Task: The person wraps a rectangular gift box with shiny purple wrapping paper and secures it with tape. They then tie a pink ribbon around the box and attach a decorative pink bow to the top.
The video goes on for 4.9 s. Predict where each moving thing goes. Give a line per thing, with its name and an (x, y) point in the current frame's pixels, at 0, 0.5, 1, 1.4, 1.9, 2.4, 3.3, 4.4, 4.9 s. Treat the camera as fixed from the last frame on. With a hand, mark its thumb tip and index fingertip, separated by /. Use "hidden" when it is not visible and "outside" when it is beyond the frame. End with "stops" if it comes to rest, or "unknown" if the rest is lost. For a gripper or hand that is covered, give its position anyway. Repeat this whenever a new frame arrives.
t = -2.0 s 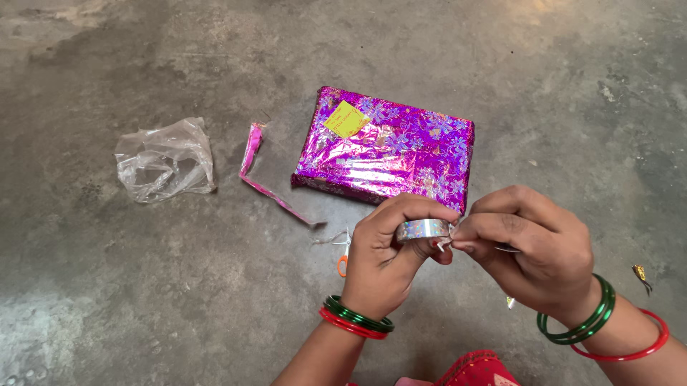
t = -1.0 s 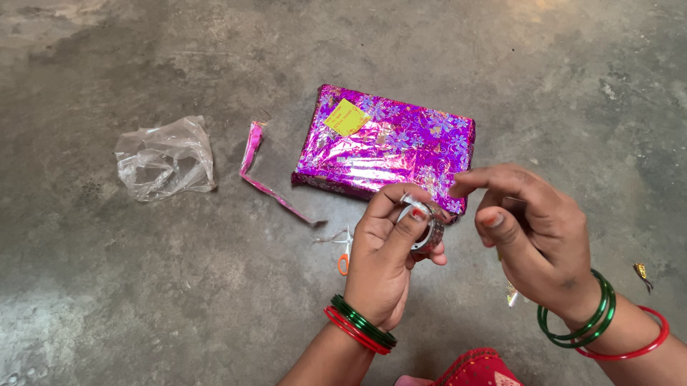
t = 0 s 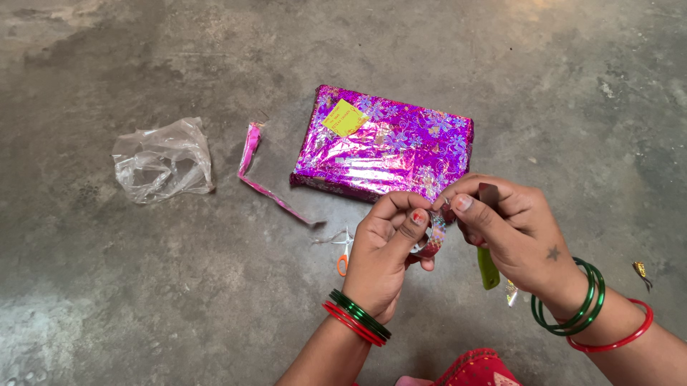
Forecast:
small holographic tape roll: (426, 234) (417, 229) (391, 211) (403, 224) hidden hidden hidden (360, 250) (360, 250)
green-handled knife: (487, 236) (486, 207) (481, 214) (491, 195) (492, 204) (513, 197) (429, 202) (390, 158) (380, 153)
short strip of holographic tape: hidden hidden hidden (425, 205) (418, 209) (370, 210) (381, 187) (350, 151) (345, 139)
left hand: (423, 209)/(429, 207) (414, 207)/(426, 205) (383, 192)/(392, 194) (396, 211)/(414, 198) (416, 217)/(418, 197) (378, 217)/(373, 197) (371, 194)/(374, 175) (341, 146)/(332, 136) (341, 143)/(341, 139)
right hand: (460, 200)/(443, 208) (444, 208)/(441, 208) (436, 218)/(435, 215) (450, 189)/(450, 190) (445, 189)/(443, 184) (475, 164)/(470, 163) (393, 179)/(394, 184) (358, 143)/(361, 144) (352, 136)/(352, 140)

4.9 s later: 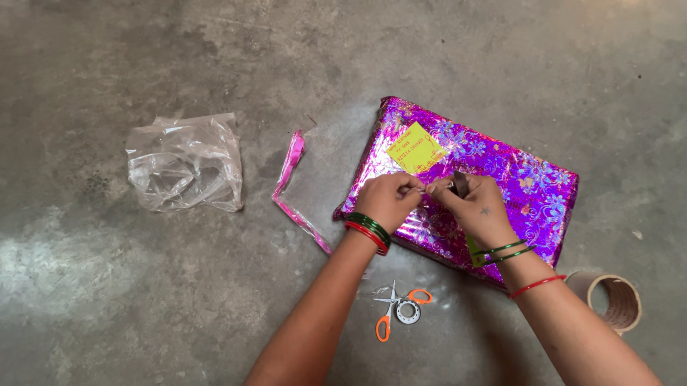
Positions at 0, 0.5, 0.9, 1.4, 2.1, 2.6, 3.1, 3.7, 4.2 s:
green-handled knife: (468, 220) (456, 172) (451, 124) (441, 107) (455, 113) (464, 123) (471, 125) (462, 109) (486, 128)
short strip of holographic tape: (423, 190) (418, 172) (420, 133) (415, 112) (414, 115) (410, 113) (415, 113) stops
left hand: (417, 194)/(416, 188) (409, 175)/(407, 169) (406, 132)/(403, 130) (402, 110)/(399, 104) (397, 116)/(382, 100) (387, 111)/(383, 105) (393, 116)/(373, 107) (406, 110)/(369, 97) (413, 127)/(385, 84)
right hand: (435, 190)/(432, 193) (430, 172)/(441, 176) (433, 126)/(443, 129) (425, 110)/(439, 112) (425, 115)/(446, 108) (429, 115)/(446, 109) (437, 112)/(450, 109) (426, 110)/(453, 101) (462, 90)/(463, 92)

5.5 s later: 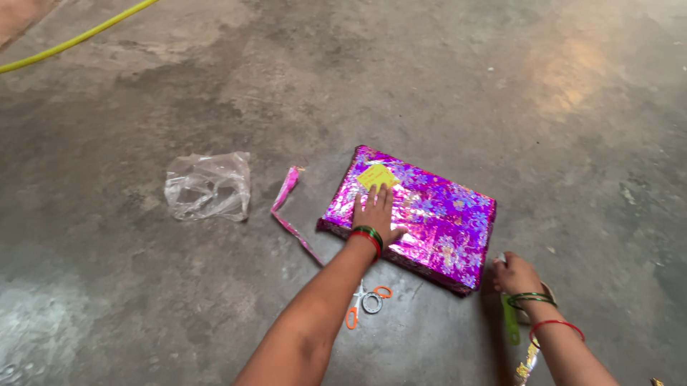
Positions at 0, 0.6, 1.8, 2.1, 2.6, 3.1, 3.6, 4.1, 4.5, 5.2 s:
green-handled knife: (508, 302) (506, 308) (490, 297) stops
shiny purple wrapped gift box: (413, 218) (415, 222) (396, 218) (377, 216) (381, 223) stops
long clear packet of pink ribbon: (282, 221) (282, 221) (282, 221) (287, 236) (344, 227) (349, 144) (310, 133) (277, 198) (247, 193) (243, 178)
left hand: (406, 231)/(388, 188) (406, 232)/(379, 189) (357, 234)/(327, 212) (308, 252)/(279, 235) (369, 243)/(352, 229) (341, 122)/(345, 124) (286, 93)/(282, 111) (303, 162)/(308, 164) (306, 168)/(309, 169) (292, 164)/(296, 168)
right hand: (496, 261)/(497, 265) (491, 267)/(493, 261) (445, 276)/(440, 272) (415, 286)/(411, 285) (412, 266)/(408, 288) (410, 222)/(408, 220) (391, 204)/(391, 202) (328, 137)/(342, 116) (328, 119)/(331, 111) (320, 149)/(321, 149)

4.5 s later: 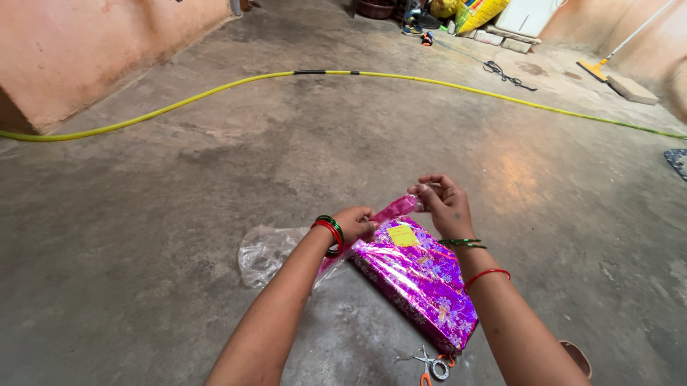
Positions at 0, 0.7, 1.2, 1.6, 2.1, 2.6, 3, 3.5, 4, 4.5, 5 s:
long clear packet of pink ribbon: (349, 242) (351, 229) (349, 226) (346, 227) (344, 230) (341, 231) (285, 262) (218, 313) (216, 319) stops
pink ribbon pull bow: hidden hidden hidden hidden hidden hidden (381, 235) (394, 249) (401, 240) (390, 228) (388, 224)
left hand: (376, 226)/(377, 227) (364, 222)/(365, 226) (358, 226)/(357, 230) (356, 226)/(356, 231) (357, 231)/(357, 235) (355, 233)/(355, 236) (317, 255)/(317, 253) (318, 261)/(310, 246) (398, 224)/(397, 229) (393, 217)/(398, 210) (389, 207)/(394, 202)
right hand: (421, 187)/(420, 182) (404, 210)/(402, 210) (400, 214)/(400, 207) (390, 225)/(407, 206) (409, 214)/(414, 210) (395, 220)/(394, 218) (431, 220)/(426, 222) (440, 220)/(438, 221) (424, 212)/(426, 214) (441, 209)/(435, 213) (423, 223)/(418, 223)

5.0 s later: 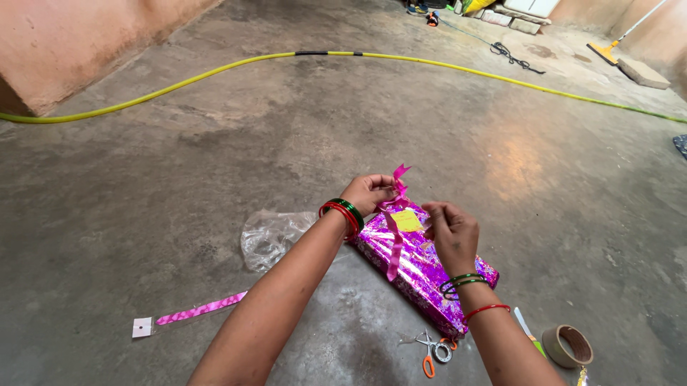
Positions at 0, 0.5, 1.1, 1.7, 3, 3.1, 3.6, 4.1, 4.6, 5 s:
pink ribbon pull bow: (394, 209) (404, 207) (406, 211) (409, 212) (417, 202) (420, 200) (514, 212) (601, 209) (604, 223) (614, 247)
left hand: (395, 192)/(400, 187) (408, 194)/(412, 190) (411, 199)/(416, 194) (413, 197)/(419, 192) (412, 189)/(417, 205) (411, 182)/(416, 204) (465, 183)/(468, 185) (613, 190)/(611, 194) (593, 213)/(591, 219) (590, 235)/(588, 236)
right hand: (430, 208)/(424, 208) (416, 195)/(416, 183) (419, 203)/(420, 196) (424, 205)/(423, 193) (478, 166)/(475, 169) (480, 166)/(477, 170) (550, 172)/(545, 177) (636, 171)/(629, 176) (653, 165)/(642, 174) (668, 162)/(654, 170)

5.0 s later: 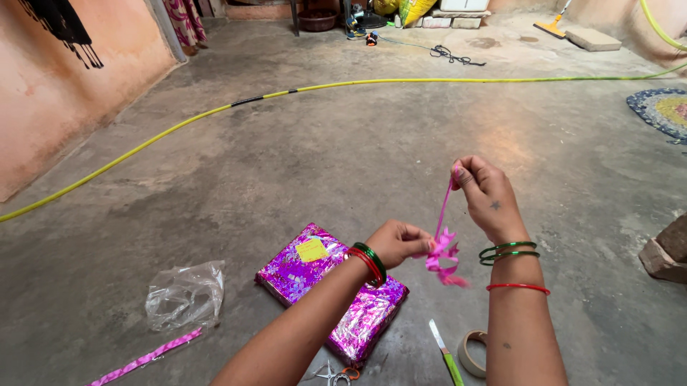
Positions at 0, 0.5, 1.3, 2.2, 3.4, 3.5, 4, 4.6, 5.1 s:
pink ribbon pull bow: (443, 255) (438, 275) (432, 319) (397, 250) (385, 232) (385, 234) (391, 251) (393, 248) (384, 247)
left hand: (432, 245)/(436, 245) (430, 269)/(435, 271) (424, 316)/(427, 316) (384, 238)/(396, 240) (376, 219)/(384, 224) (377, 222)/(384, 227) (386, 239)/(394, 242) (384, 242)/(392, 240) (376, 239)/(384, 240)
right hand: (456, 167)/(452, 175) (467, 163)/(464, 170) (485, 161)/(480, 170) (394, 231)/(377, 229) (395, 218)/(386, 228) (395, 217)/(387, 228) (401, 209)/(400, 223) (401, 212)/(396, 214) (390, 237)/(379, 232)

